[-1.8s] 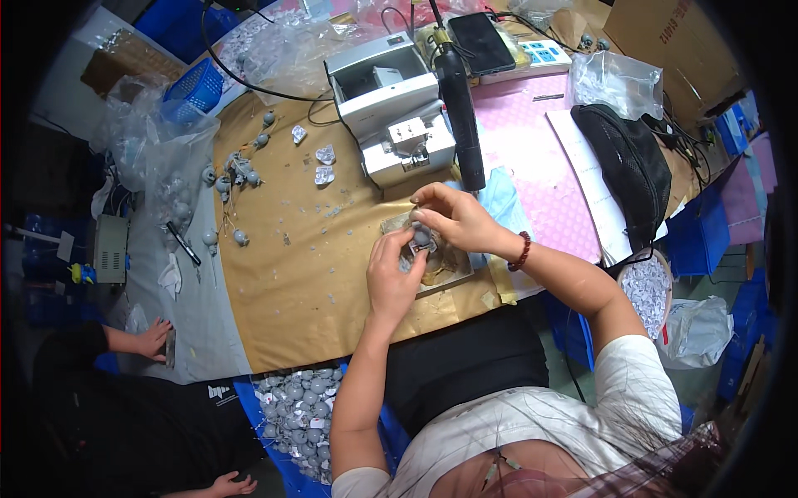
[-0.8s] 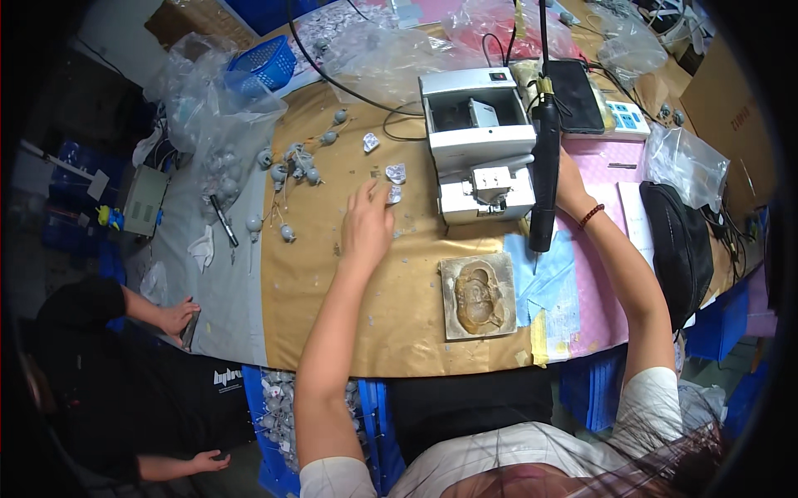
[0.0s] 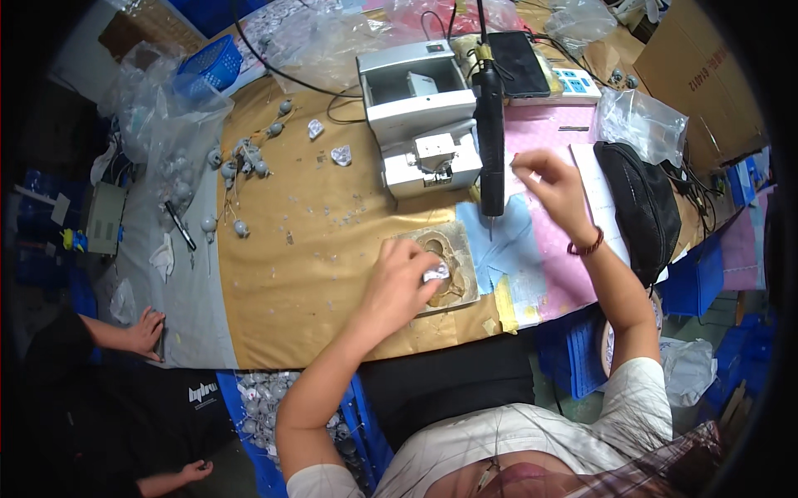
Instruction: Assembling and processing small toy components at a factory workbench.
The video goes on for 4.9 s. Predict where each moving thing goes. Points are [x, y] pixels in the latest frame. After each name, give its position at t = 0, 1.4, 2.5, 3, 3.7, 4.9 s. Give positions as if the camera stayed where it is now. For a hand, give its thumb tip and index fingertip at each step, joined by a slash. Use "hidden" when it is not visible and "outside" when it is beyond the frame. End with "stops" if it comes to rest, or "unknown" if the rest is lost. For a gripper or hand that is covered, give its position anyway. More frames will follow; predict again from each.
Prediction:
grey toy ball with bracket and wires: hidden hidden hidden hidden [483, 250] [440, 250]
left hand: [428, 282]/[426, 261] [393, 315]/[388, 296] [423, 301]/[424, 288] [413, 296]/[416, 282] [434, 292]/[434, 264] [429, 289]/[432, 267]
right hand: [513, 178]/[512, 168] [369, 266]/[360, 265] [447, 277]/[443, 267] [452, 285]/[438, 270] [493, 261]/[480, 236] [447, 262]/[438, 234]

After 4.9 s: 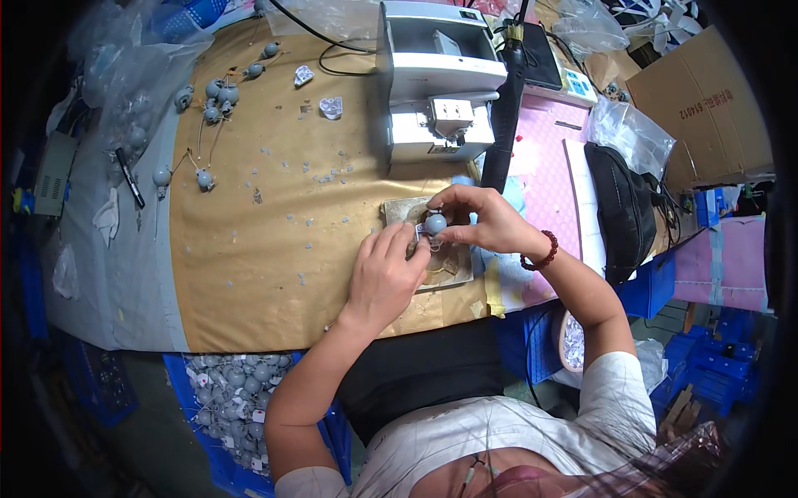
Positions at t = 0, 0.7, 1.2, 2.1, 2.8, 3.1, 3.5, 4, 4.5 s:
grey toy ball with bracket and wires: [434, 224] [434, 205] [430, 223] stops
left hand: [416, 266]/[423, 242] [416, 265]/[422, 243] [416, 267]/[422, 244] [415, 257]/[422, 243] [420, 251]/[430, 215] stops
right hand: [441, 239]/[433, 207] [440, 215]/[431, 190] [435, 231]/[435, 208] [435, 231]/[430, 203] [435, 259]/[456, 243] [429, 249]/[445, 244] [454, 244]/[451, 235] [451, 261]/[448, 248] [449, 239]/[453, 232]

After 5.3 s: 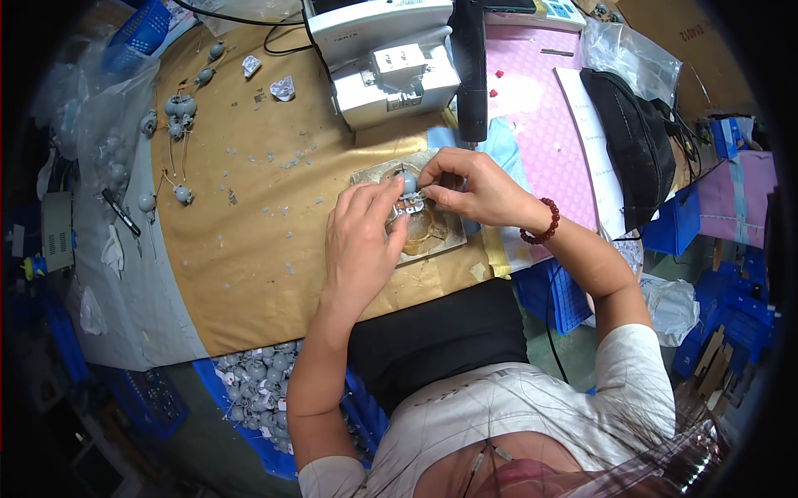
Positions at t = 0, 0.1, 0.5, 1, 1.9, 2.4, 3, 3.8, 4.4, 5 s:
grey toy ball with bracket and wires: [407, 183] [406, 183] [406, 183] [403, 182] [447, 143] [462, 156] hidden hidden hidden [473, 200]
left hand: [401, 219]/[401, 182] [402, 214]/[400, 180] [402, 210]/[398, 181] [405, 210]/[394, 202] [397, 208]/[394, 201] [394, 208]/[391, 204] [393, 209]/[392, 204] [396, 207]/[391, 202] [399, 213]/[400, 199] [402, 230]/[406, 198]
right hand: [428, 193]/[426, 186] [426, 189]/[426, 184] [429, 206]/[429, 192] [410, 184]/[403, 166] [430, 147]/[429, 139] [445, 163]/[443, 157] [431, 202]/[426, 186] [429, 201]/[427, 194] [437, 229]/[429, 207] [460, 214]/[440, 186]

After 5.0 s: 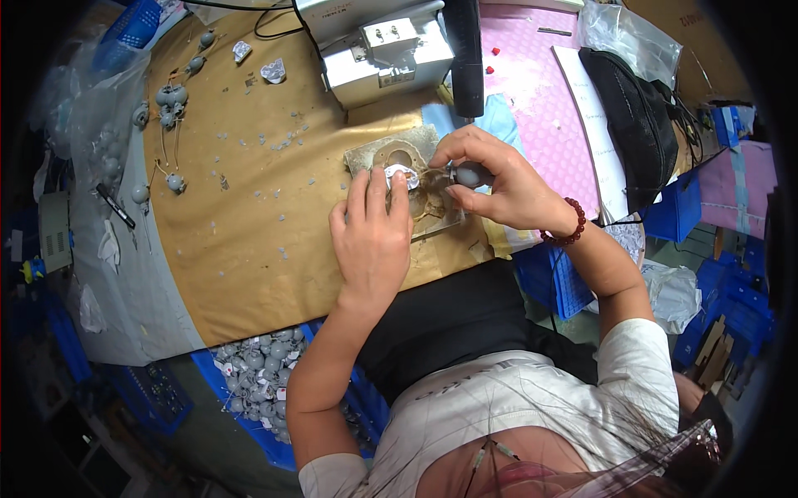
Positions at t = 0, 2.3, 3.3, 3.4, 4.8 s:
grey toy ball with bracket and wires: [469, 176] [442, 160] hidden hidden hidden
left hand: [396, 209]/[399, 176] [392, 191]/[381, 176] [356, 214]/[348, 213] [356, 213]/[348, 212] [396, 218]/[395, 209]
right hand: [456, 191]/[434, 161] [412, 177]/[411, 172] [399, 201]/[397, 199] [399, 200]/[396, 202] [425, 210]/[412, 198]

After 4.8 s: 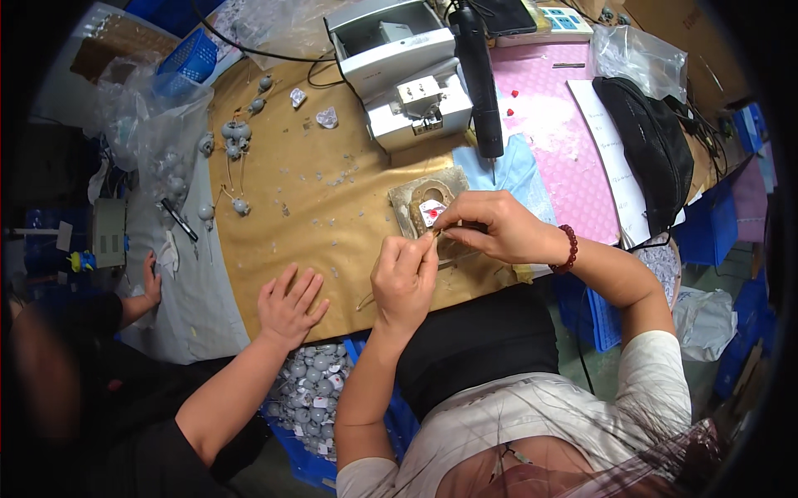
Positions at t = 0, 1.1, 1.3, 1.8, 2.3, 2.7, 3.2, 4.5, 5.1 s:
grey toy ball with bracket and wires: hidden hidden hidden hidden [496, 209] [493, 201] [467, 184] [434, 196] [435, 197]
black electric screwdriver: [480, 81] [480, 81] [480, 81] [480, 81] [480, 81] [480, 81] [480, 81] [480, 81] [495, 16]
left hand: [429, 245]/[427, 237] [438, 266]/[431, 234] [431, 265]/[428, 232] [432, 249]/[431, 216] [433, 247]/[431, 216] [433, 247]/[434, 217] [434, 246]/[434, 215] [435, 226]/[431, 196] [434, 224]/[429, 198]
right hand: [453, 238]/[441, 228] [457, 230]/[438, 213] [459, 232]/[443, 216] [473, 234]/[445, 213] [494, 232]/[481, 203] [489, 218]/[480, 188] [471, 205]/[467, 186] [469, 114]/[476, 63] [458, 32]/outside

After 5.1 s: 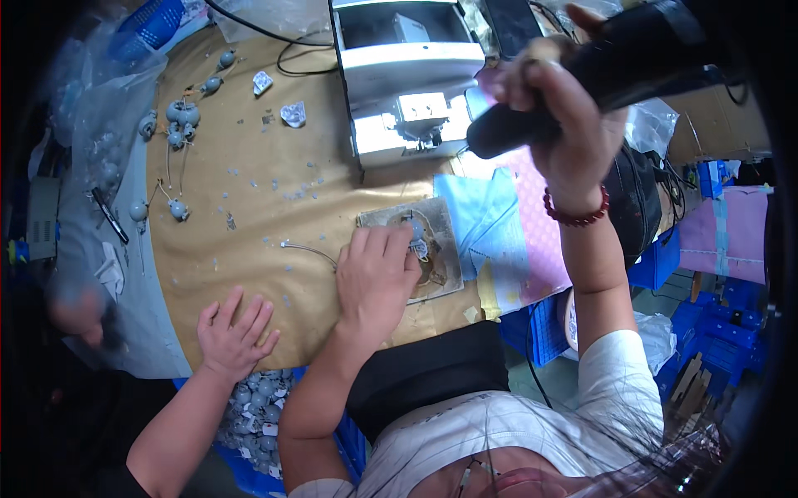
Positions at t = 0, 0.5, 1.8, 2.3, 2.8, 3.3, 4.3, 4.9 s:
small white printed toy plate: [293, 113] [293, 113] [293, 113] [293, 113] [293, 113] [293, 113] [291, 121] [415, 247]
grey toy ball with bracket and wires: [413, 229] hidden [408, 228] [416, 236] [412, 232] [379, 315] hidden hidden
black electric screwdriver: [592, 77] [449, 63] [538, 176] [483, 99] stops
left hand: [408, 257]/[407, 229] [409, 255]/[406, 228] [412, 253]/[404, 225] [407, 259]/[404, 233] [407, 256]/[402, 228] [368, 334]/[366, 310] [306, 138]/[306, 127] [411, 268]/[409, 253]
right hand: [540, 73]/outside [386, 80]/[404, 53] [418, 231]/[425, 186] [460, 190]/[467, 153] [410, 192]/[413, 194] [437, 230]/[433, 200] [516, 153]/[516, 148] [452, 239]/[454, 230]

